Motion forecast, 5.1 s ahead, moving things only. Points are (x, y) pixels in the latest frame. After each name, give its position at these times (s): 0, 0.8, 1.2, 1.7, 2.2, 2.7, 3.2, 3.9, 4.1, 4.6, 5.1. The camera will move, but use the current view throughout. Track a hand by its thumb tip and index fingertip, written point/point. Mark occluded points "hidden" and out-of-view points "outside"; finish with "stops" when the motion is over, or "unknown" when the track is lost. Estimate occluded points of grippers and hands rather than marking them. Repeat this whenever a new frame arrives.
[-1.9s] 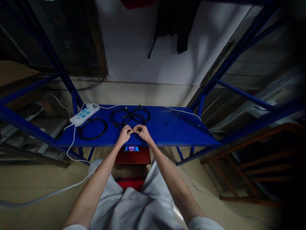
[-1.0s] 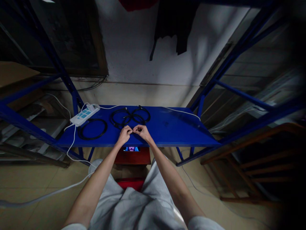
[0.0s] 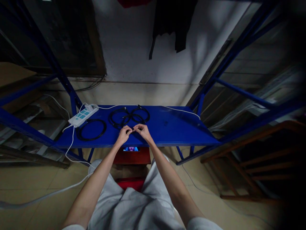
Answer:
right hand: (134, 128)/(133, 129) (130, 132)/(132, 129) (131, 132)/(131, 128) (131, 133)/(132, 132) (132, 133)/(132, 131) (133, 131)/(132, 130) (133, 129)/(132, 127) (135, 131)/(132, 127) (135, 130)/(133, 126) (116, 165)/(119, 152) unknown

